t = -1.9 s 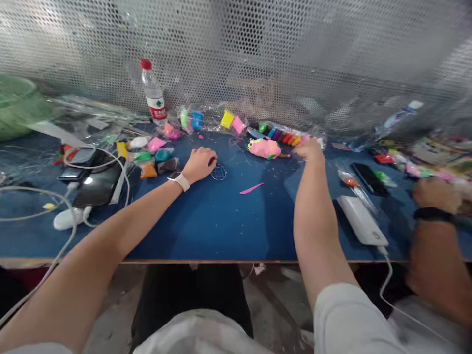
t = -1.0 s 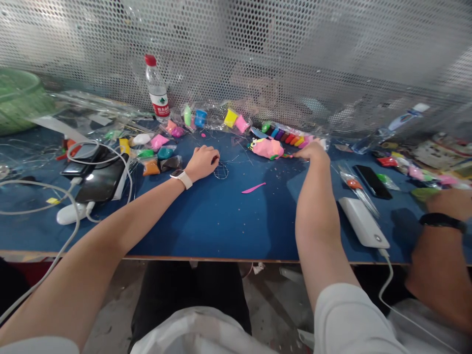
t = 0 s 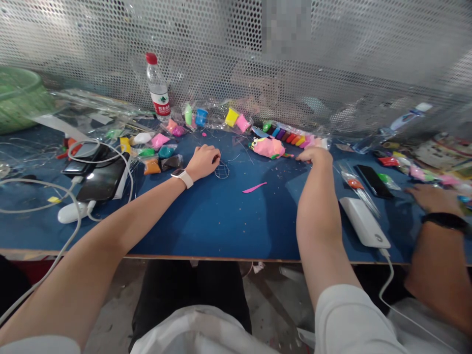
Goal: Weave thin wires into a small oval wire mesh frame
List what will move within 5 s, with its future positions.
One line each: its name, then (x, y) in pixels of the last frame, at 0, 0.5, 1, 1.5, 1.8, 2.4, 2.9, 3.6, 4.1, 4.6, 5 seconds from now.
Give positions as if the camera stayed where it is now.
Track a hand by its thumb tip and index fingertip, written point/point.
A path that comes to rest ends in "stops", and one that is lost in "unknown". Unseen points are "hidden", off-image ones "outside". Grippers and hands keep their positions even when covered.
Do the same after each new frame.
thin silver wire strand: hidden (240, 135) (217, 140) (226, 170) (226, 171) (218, 163) (223, 166) (220, 168) stops
left hand: (217, 159)/(218, 162) (236, 130)/(239, 122) (210, 121)/(220, 128) (221, 159)/(221, 164) (219, 154)/(226, 165) (218, 154)/(223, 152) (216, 152)/(223, 154) (219, 150)/(222, 161) (219, 152)/(224, 160) stops

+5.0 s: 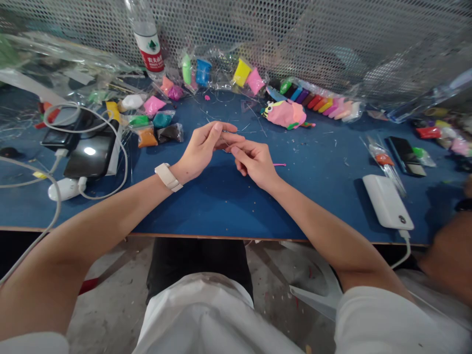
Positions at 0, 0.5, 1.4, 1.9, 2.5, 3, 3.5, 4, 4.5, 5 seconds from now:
right hand: (230, 144)/(227, 155) (233, 143)/(226, 154) (229, 145)/(225, 154) (229, 146)/(227, 153) (271, 121)/(270, 117) (270, 119)/(271, 124) (269, 118)/(268, 124) (271, 118)/(271, 110) (273, 113)/(278, 106) (277, 112)/(277, 104)

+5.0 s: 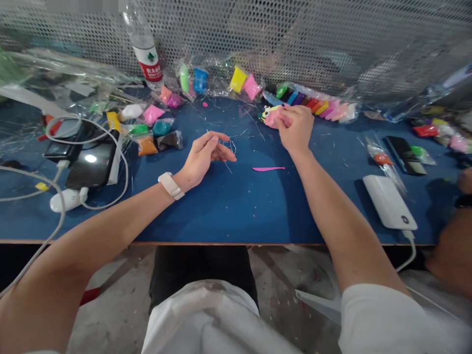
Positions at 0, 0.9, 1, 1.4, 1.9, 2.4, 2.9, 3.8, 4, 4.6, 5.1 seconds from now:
thin silver wire strand: (221, 152) (221, 152) (221, 152) (221, 152) (221, 152) (221, 151) (221, 151) hidden hidden (241, 131) (242, 127)
left hand: (222, 128)/(228, 140) (222, 129)/(228, 140) (222, 129)/(229, 140) (222, 128)/(228, 140) (223, 128)/(229, 140) (223, 128)/(228, 140) (223, 128)/(228, 140) (235, 134)/(243, 133) (236, 146)/(241, 137) (225, 157)/(224, 145) (227, 142)/(227, 147)
right hand: (275, 116)/(274, 108) (274, 119)/(275, 109) (274, 120)/(275, 109) (273, 121)/(275, 109) (273, 117)/(275, 110) (273, 117)/(275, 109) (272, 117)/(277, 106) (217, 162)/(221, 162) (227, 148)/(232, 149) (234, 143)/(238, 143) (233, 142)/(237, 141)

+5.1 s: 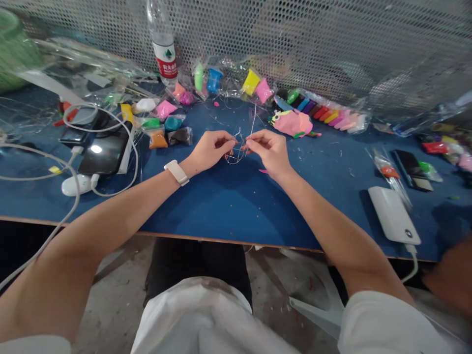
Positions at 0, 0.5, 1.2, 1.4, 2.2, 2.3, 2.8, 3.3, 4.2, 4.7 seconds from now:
oval wire mesh frame: (235, 150) (238, 155) (234, 152) (232, 139) (221, 125) (222, 126) (220, 124) (224, 126) (228, 129) (230, 129)
thin silver wire strand: (252, 128) (253, 132) (263, 124) (260, 127) (243, 140) (243, 140) (244, 139) (244, 140) (243, 143) (243, 148)
left hand: (236, 142)/(235, 147) (241, 148)/(234, 155) (238, 144)/(232, 149) (230, 133)/(226, 136) (225, 119)/(219, 124) (224, 120)/(218, 124) (223, 123)/(215, 127) (227, 128)/(217, 124) (230, 127)/(223, 129) (231, 129)/(223, 131)
right hand: (242, 142)/(246, 142) (247, 139)/(252, 141) (262, 129)/(265, 130) (256, 136)/(261, 137) (245, 148)/(246, 150) (245, 147)/(246, 150) (246, 147)/(248, 150) (246, 147)/(248, 150) (241, 148)/(243, 150) (239, 148)/(241, 152)

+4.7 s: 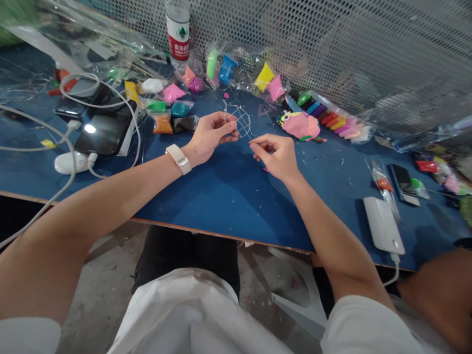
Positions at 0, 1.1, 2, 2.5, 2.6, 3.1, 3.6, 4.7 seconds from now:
oval wire mesh frame: (240, 122) (242, 125) (244, 135) (245, 138) (245, 138) (246, 139) (246, 138) (250, 147)
thin silver wire strand: (251, 144) (252, 146) (253, 153) (253, 152) (253, 152) (254, 155) stops
left hand: (242, 123)/(233, 123) (245, 125)/(235, 125) (250, 138)/(241, 138) (251, 140)/(243, 139) (252, 140)/(243, 139) (254, 139)/(244, 141) (253, 139)/(244, 141) (252, 152)/(252, 151)
right hand: (247, 144)/(248, 148) (245, 146)/(247, 148) (243, 144)/(243, 144) (243, 139)/(247, 146) (243, 139)/(248, 147) (243, 142)/(250, 148) (243, 141)/(248, 147) (249, 132)/(254, 141)

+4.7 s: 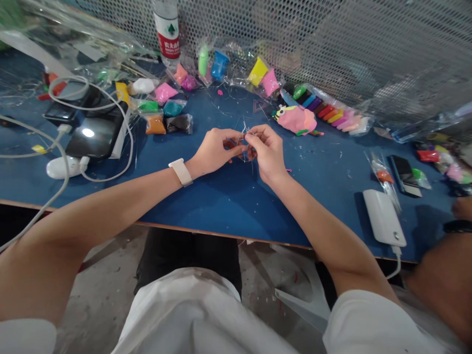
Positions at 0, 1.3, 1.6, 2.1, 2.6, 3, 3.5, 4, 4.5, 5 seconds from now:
left hand: (247, 149)/(247, 148) (254, 152)/(244, 150) (253, 150)/(243, 149) (253, 150)/(243, 150) (254, 151)/(243, 150) (251, 152)/(242, 150) (252, 155)/(242, 154) stops

